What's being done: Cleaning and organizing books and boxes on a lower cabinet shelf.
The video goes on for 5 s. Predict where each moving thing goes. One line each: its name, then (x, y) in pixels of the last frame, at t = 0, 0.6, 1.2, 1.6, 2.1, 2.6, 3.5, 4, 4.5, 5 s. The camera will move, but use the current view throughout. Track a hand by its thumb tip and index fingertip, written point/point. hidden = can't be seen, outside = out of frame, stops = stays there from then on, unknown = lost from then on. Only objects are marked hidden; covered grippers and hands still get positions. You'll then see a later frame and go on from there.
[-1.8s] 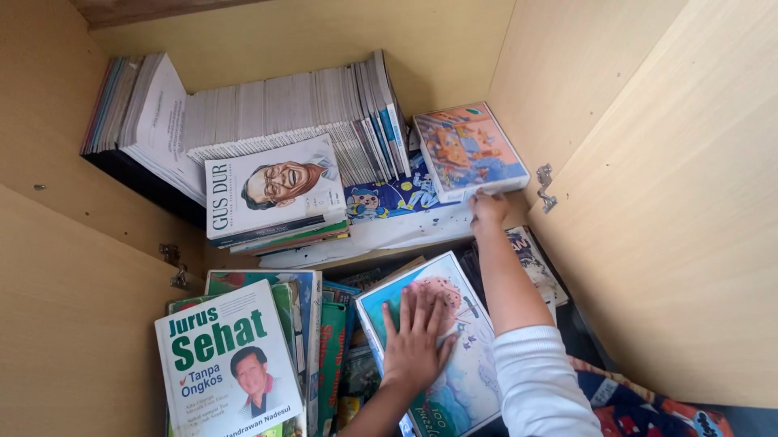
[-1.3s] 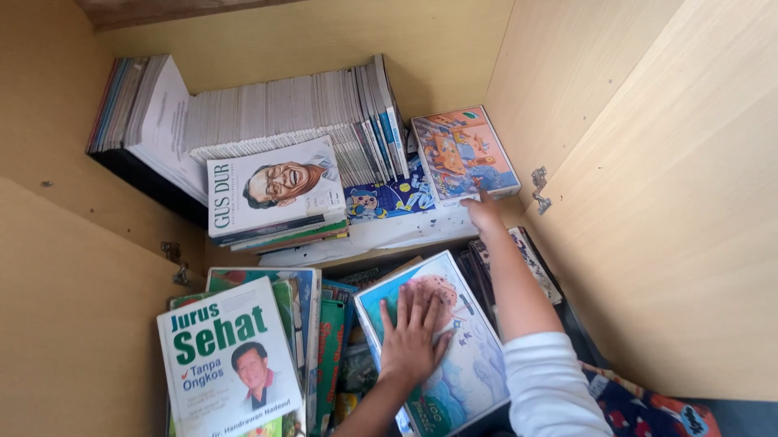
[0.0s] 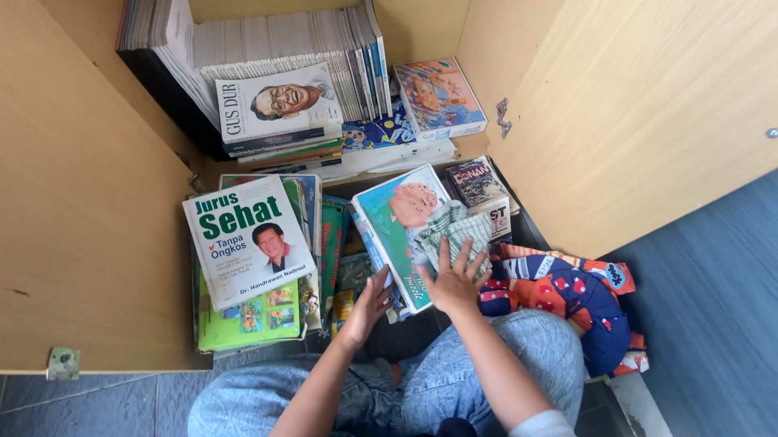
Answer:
green and white 100-piece puzzle box: (413, 235) (418, 238) (426, 233) (418, 236) (416, 224) (413, 232) (428, 266) (393, 297) (425, 170) (384, 238)
green and white checked cloth: (452, 237) (446, 187) (374, 211) (461, 242) (406, 285) (450, 243) (508, 233) (500, 256) (489, 248) (470, 246)
left hand: (367, 279)/(385, 269) (344, 266)/(376, 253) (330, 264)/(378, 256) (350, 270)/(388, 272) (350, 270)/(383, 269) (411, 251)/(400, 247) (396, 291)/(394, 247) (361, 278)/(376, 242) (392, 239)/(391, 215) (368, 253)/(359, 247)
right hand: (420, 269)/(445, 238) (431, 219)/(438, 197) (364, 255)/(353, 228) (434, 262)/(453, 233) (426, 289)/(423, 286) (474, 266)/(481, 249) (518, 239)/(502, 228) (517, 270)/(497, 245) (474, 245)/(472, 236) (482, 253)/(449, 251)

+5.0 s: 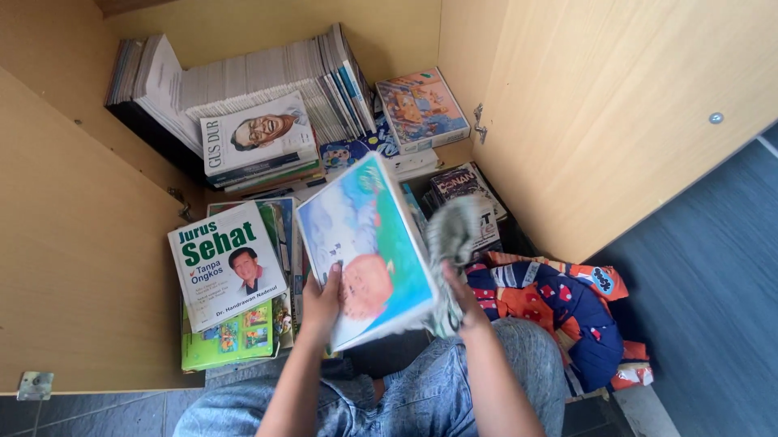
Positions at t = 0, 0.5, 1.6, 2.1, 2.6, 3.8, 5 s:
green and white 100-piece puzzle box: (365, 252) (333, 324) (417, 108) (411, 95) (403, 93) (397, 98) (403, 102)
green and white checked cloth: (451, 255) (410, 233) (386, 271) stops
left hand: (338, 271)/(334, 265) (296, 302)/(302, 281) (371, 225)/(351, 200) (373, 228)/(352, 199) (371, 229)/(349, 199) (373, 233)/(355, 204) (376, 239)/(358, 207)
right hand: (453, 264)/(427, 263) (442, 236)/(434, 240) (438, 136)/(453, 139) (439, 110)/(433, 120) (419, 109)/(431, 116) (389, 125)/(396, 134) (428, 126)/(453, 130)

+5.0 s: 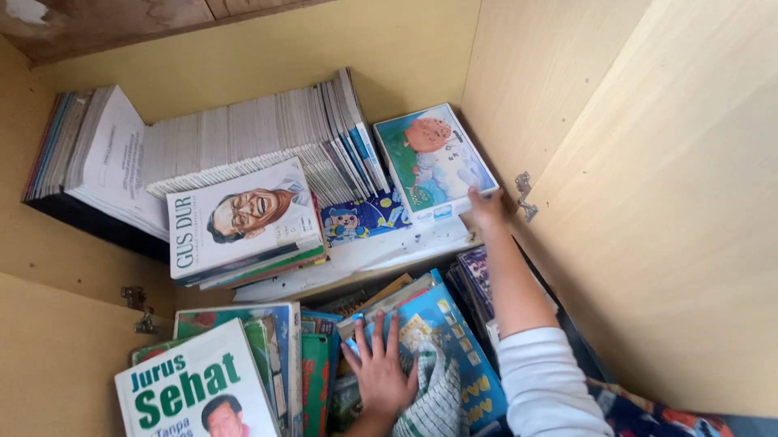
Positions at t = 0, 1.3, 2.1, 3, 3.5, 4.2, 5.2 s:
orange and navy fabric bundle: (650, 418) outside outside (424, 407) (455, 368) (502, 119) (466, 87)
left hand: (416, 356)/(391, 312) (571, 403)/(512, 377) (544, 416)/(559, 433) (394, 397)/(429, 399) (386, 381)/(422, 352) (428, 377)/(400, 340) (424, 375)/(403, 336)
right hand: (465, 189)/(493, 190) outside outside outside/(483, 436) (481, 430)/(485, 395) (541, 161)/(547, 132) (478, 114)/(493, 77)

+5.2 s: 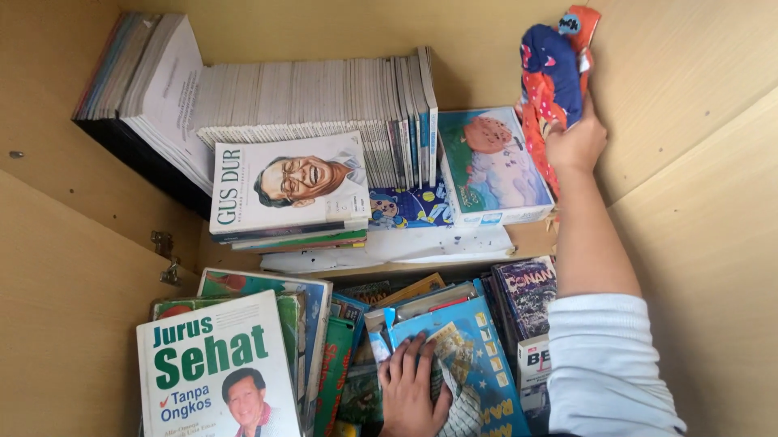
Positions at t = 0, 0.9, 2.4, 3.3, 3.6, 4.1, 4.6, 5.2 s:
orange and navy fabric bundle: (556, 91) (586, 103) (573, 115) (581, 122) (575, 114) (585, 123) (591, 97) (569, 102)
left hand: (442, 386)/(427, 340) (505, 255)/(506, 215) (504, 260)/(503, 217) (503, 263)/(500, 219) (500, 261)/(498, 217) (492, 221)/(477, 208) (532, 113)/(520, 132) (516, 172)/(518, 165)
right hand: (559, 123)/(589, 87) (587, 152)/(616, 130) (556, 180)/(564, 169) (552, 178)/(559, 178) (558, 171)/(570, 156) (567, 163)/(595, 149) (575, 149)/(627, 127) (567, 159)/(591, 147)

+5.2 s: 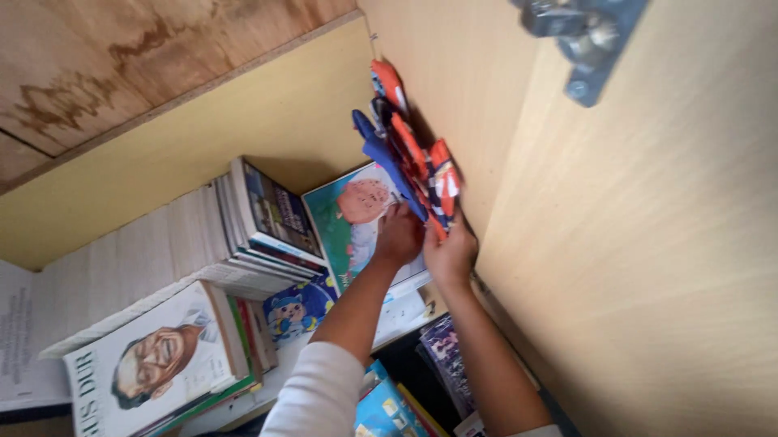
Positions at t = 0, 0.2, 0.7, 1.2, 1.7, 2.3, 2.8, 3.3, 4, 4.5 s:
orange and navy fabric bundle: (410, 152) (406, 154) (411, 158) (412, 173) (404, 213) (400, 233) stops
blue Angka Rahasia box: (383, 410) (383, 410) (383, 410) (383, 410) (383, 410) (383, 410) (383, 410) (376, 406) (350, 383) outside
left hand: (412, 219)/(414, 209) (425, 222)/(422, 204) (426, 221)/(419, 201) (403, 302)/(399, 255) (407, 287)/(386, 250) outside outside outside outside outside
right hand: (431, 220)/(449, 196) (431, 221)/(447, 199) (430, 214)/(445, 196) (427, 234)/(459, 214) (361, 282)/(339, 266) outside outside outside outside outside

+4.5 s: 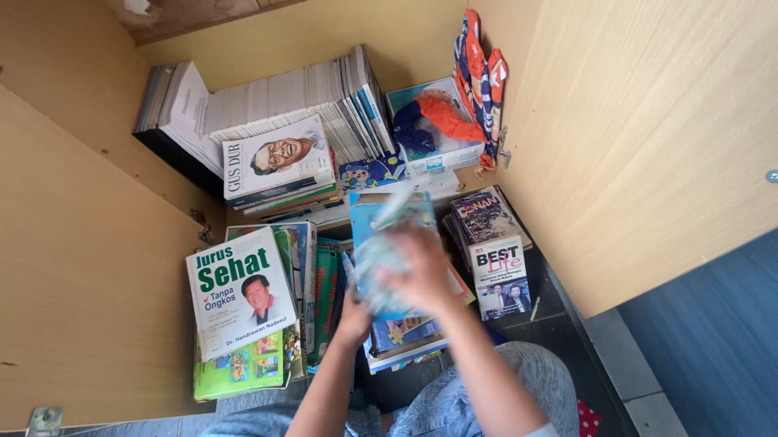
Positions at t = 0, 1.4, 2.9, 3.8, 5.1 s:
green and white checked cloth: (387, 255) (397, 290) (397, 290) (397, 290) (475, 279)
orange and navy fabric bundle: (472, 91) (461, 80) (467, 56) (453, 57) (411, 104)
blue Angka Rahasia box: (399, 243) (374, 182) (422, 114) (412, 116) (412, 116)
purple-blue Disney puzzle box: (405, 328) (405, 328) (405, 328) (405, 328) (375, 284)
left hand: (381, 285)/(373, 268) (352, 193)/(353, 191) (424, 150)/(383, 127) (404, 204)/(383, 179) (362, 315)/(352, 291)
right hand: (392, 268)/(400, 233) (434, 158)/(435, 145) (458, 115)/(466, 99) (447, 145)/(452, 126) (471, 269)/(489, 251)

